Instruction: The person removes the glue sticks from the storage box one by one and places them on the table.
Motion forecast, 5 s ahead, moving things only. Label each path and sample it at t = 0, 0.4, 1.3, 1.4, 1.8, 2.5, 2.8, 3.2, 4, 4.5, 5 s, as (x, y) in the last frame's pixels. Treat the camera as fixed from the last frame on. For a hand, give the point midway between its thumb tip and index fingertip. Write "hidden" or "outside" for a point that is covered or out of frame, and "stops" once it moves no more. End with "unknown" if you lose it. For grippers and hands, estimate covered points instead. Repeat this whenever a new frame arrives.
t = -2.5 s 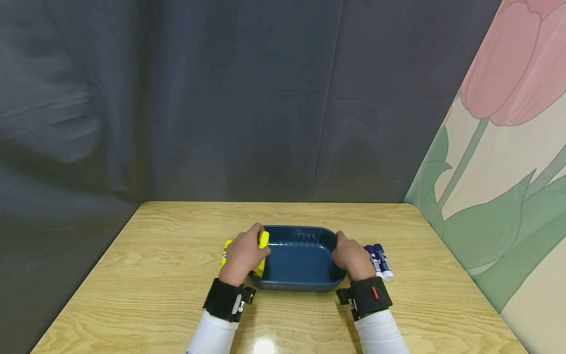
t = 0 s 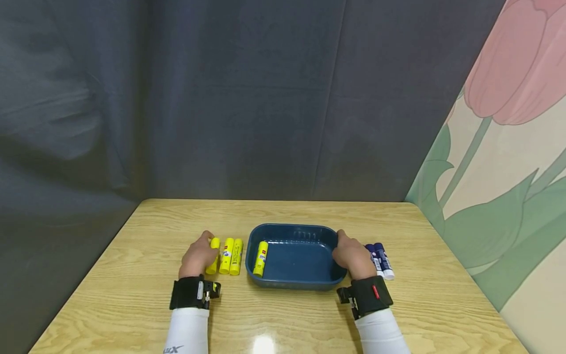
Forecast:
left hand: (220, 244) (223, 243) (219, 244) (219, 244) (221, 237) (259, 231) (272, 237) (276, 250) (276, 257) (283, 251) (283, 250)

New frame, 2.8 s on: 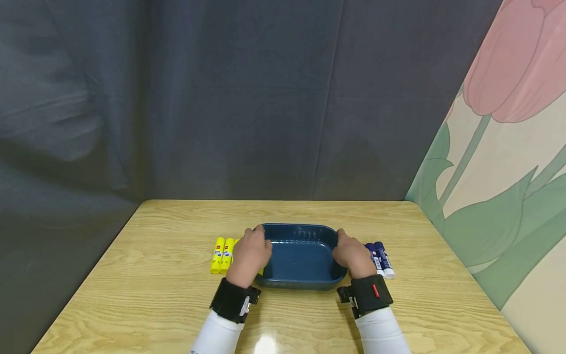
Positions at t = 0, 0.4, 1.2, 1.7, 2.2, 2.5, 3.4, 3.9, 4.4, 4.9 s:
left hand: (272, 237) (276, 249) (277, 256) (283, 251) stops

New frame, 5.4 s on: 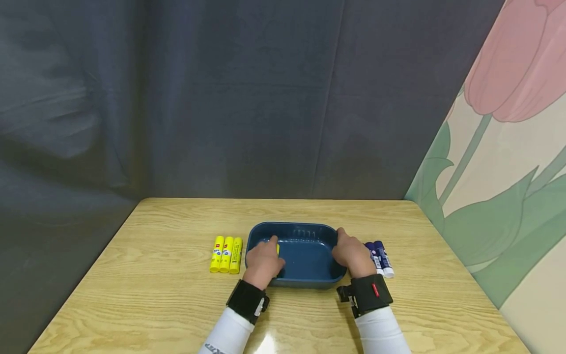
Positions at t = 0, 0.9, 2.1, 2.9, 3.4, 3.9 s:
yellow glue stick: (277, 253) (278, 253) (268, 253) (256, 246) (237, 241) (215, 240)
left hand: (286, 250) (285, 249) (279, 240) (266, 233) (247, 228) (223, 226)

